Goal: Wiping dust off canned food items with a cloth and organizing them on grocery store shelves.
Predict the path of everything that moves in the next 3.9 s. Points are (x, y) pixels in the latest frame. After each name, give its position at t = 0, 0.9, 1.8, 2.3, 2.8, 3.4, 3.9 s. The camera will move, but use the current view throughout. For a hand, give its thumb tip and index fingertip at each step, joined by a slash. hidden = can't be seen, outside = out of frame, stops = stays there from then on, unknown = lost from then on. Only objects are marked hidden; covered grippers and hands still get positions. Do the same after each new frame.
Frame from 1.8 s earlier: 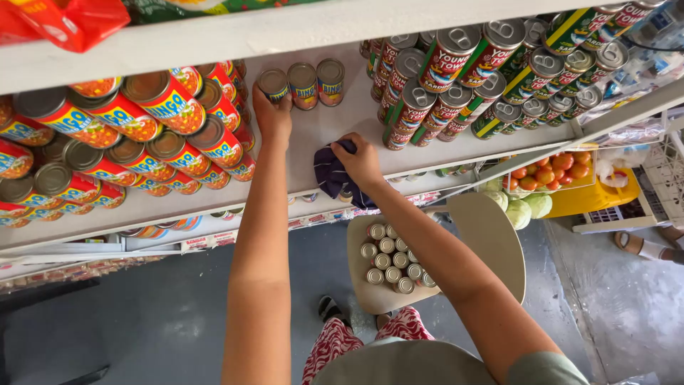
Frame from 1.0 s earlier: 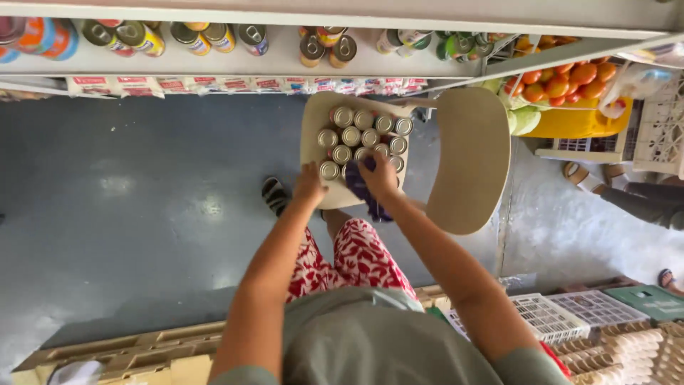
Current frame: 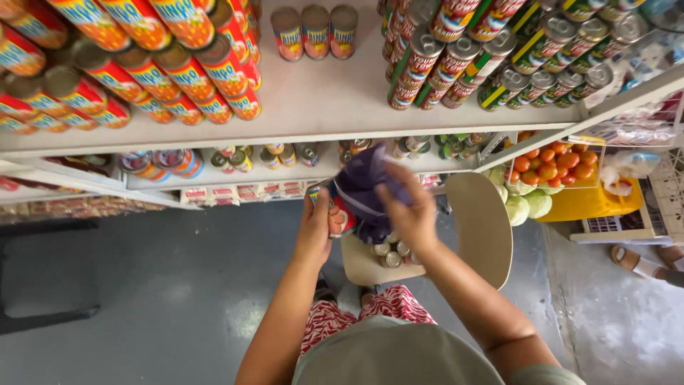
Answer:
purple cloth with white stripes: (369, 190) (333, 156) (354, 196) (353, 189) (322, 163) (365, 205) (347, 181)
small Bingo can: (332, 213) (336, 201) (343, 178) (339, 178) (337, 177) (334, 175) (326, 159)
left hand: (323, 190)/(322, 181) (328, 165)/(328, 173) (347, 176)/(341, 153) (350, 189)/(340, 155) (308, 137)/(321, 160) (301, 143)/(315, 163) (298, 129)/(317, 142)
right hand: (375, 190)/(380, 168) (346, 176)/(327, 155) (350, 210)/(343, 195) (356, 209)/(346, 192) (333, 186)/(315, 171) (363, 163)/(359, 145) (342, 203)/(339, 182)

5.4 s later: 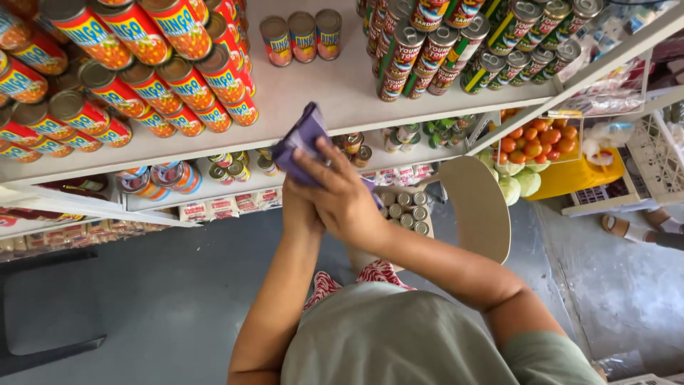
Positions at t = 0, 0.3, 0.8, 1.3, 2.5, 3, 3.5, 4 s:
purple cloth with white stripes: (302, 144) (295, 154) (314, 150) (287, 143) (355, 162) (334, 136) (333, 139) (381, 218)
small Bingo can: hidden hidden (301, 173) hidden (299, 123) (291, 78) (285, 75) hidden
left hand: (278, 148)/(306, 165) (269, 146)/(301, 153) (269, 143)/(300, 144) (268, 151)/(296, 142) (308, 123)/(282, 99) (306, 84)/(276, 65) (295, 89)/(268, 75) (340, 231)/(333, 209)
right hand: (311, 189)/(286, 181) (303, 201)/(286, 190) (316, 170)/(301, 150) (300, 184)/(279, 170) (313, 144)/(315, 118) (300, 92)/(306, 79) (298, 92)/(304, 81) (366, 203)/(370, 188)

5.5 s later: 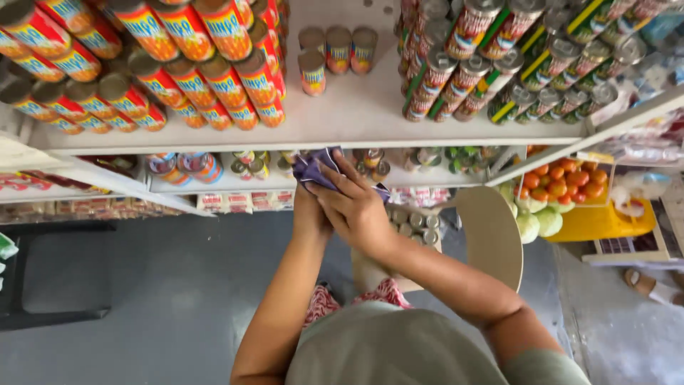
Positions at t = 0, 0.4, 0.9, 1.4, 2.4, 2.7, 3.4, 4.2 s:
purple cloth with white stripes: (318, 169) (325, 138) (361, 162) (339, 157) (327, 167) (327, 162) (314, 181) (346, 161)
small Bingo can: hidden (323, 179) (308, 171) (329, 181) (325, 195) hidden hidden (322, 164)
left hand: (293, 149)/(324, 165) (291, 150)/(326, 170) (272, 143)/(300, 174) (304, 156)/(330, 158) (308, 150)/(337, 156) (305, 151)/(336, 158) (294, 146)/(334, 154) (299, 145)/(317, 150)
right hand: (319, 196)/(308, 185) (336, 165)/(322, 153) (357, 176)/(372, 133) (338, 165)/(334, 143) (332, 191)/(332, 170) (331, 186)/(327, 164) (323, 205)/(307, 183) (352, 179)/(342, 161)

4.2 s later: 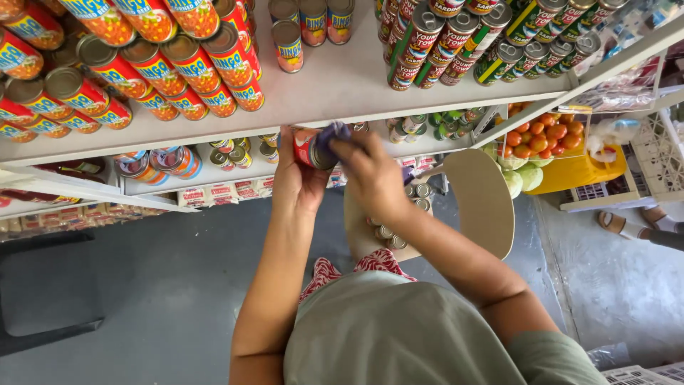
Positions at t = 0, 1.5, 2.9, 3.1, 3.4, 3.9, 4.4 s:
purple cloth with white stripes: (336, 142) (342, 161) (305, 147) (303, 139) (319, 130) (302, 155) (343, 155)
small Bingo can: (311, 148) (305, 151) hidden (314, 176) (318, 166) (315, 158) (312, 148)
left hand: (282, 128)/(301, 132) (274, 127)/(292, 134) (277, 137)/(313, 138) (276, 135)/(313, 136) (277, 131)/(320, 132) (296, 137)/(316, 130) (336, 142)/(298, 127)
right hand: (344, 161)/(331, 142) (347, 171)/(335, 153) (317, 168)/(302, 143) (322, 165)/(309, 138) (326, 149)/(316, 123) (311, 185)/(293, 160) (338, 146)/(337, 143)

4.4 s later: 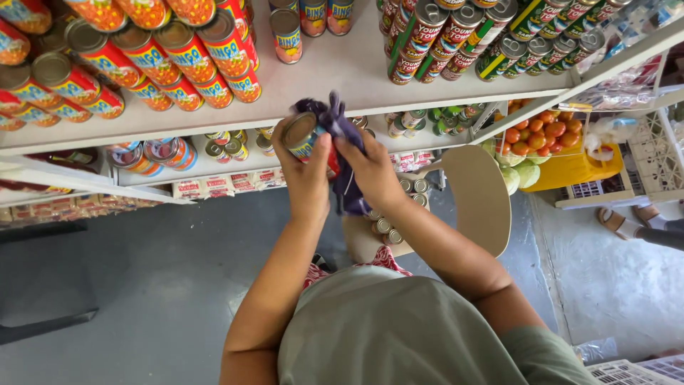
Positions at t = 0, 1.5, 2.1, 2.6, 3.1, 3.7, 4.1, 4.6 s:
purple cloth with white stripes: (342, 150) (327, 143) (324, 135) (337, 132) (358, 141) (368, 176) (368, 124) (359, 121)
small Bingo can: (311, 142) (305, 151) (311, 156) (321, 148) (314, 149) (319, 127) (325, 66) (323, 51)
left hand: (335, 136)/(296, 121) (264, 133)/(307, 140) (284, 139)/(313, 134) (345, 156)/(321, 121) (322, 139)/(306, 127) (347, 144)/(303, 105) (345, 81)/(311, 57) (333, 75)/(307, 60)
right hand: (337, 141)/(336, 137) (330, 160)/(327, 132) (322, 143)/(318, 126) (354, 148)/(331, 137) (362, 128)/(356, 112) (344, 137)/(357, 148) (334, 97)/(346, 88) (332, 78)/(343, 74)

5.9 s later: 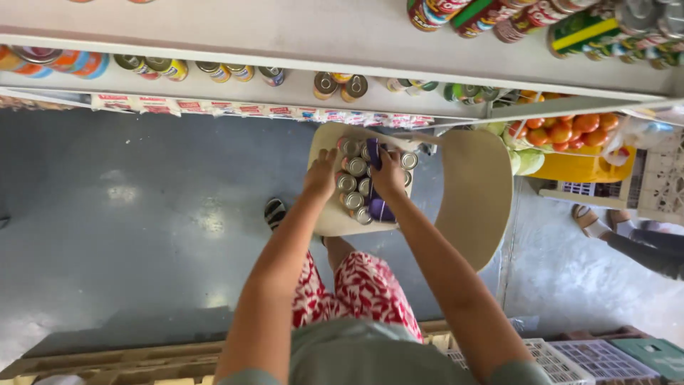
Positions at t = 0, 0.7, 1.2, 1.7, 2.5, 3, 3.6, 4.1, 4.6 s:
purple cloth with white stripes: (378, 187) (355, 162) (276, 116) (266, 111) (250, 128) (239, 166) (259, 156) (283, 121) (315, 179)
small Bingo can: (349, 148) (332, 159) (272, 133) (277, 157) (268, 147) (275, 104) (286, 97) (294, 139) (292, 132)
left hand: (331, 174)/(335, 151) (348, 173)/(330, 145) (244, 92)/(271, 100) (212, 84)/(279, 114) (188, 64)/(244, 130) (209, 65)/(280, 88) (220, 73)/(291, 94) (238, 79)/(296, 92) (248, 80)/(300, 86)
right hand: (370, 168)/(379, 150) (348, 169)/(355, 156) (264, 165)/(302, 172) (266, 147)/(273, 132) (268, 161)/(277, 156) (250, 198)/(243, 182) (268, 181)/(254, 164) (297, 144)/(294, 133) (306, 114)/(310, 108)

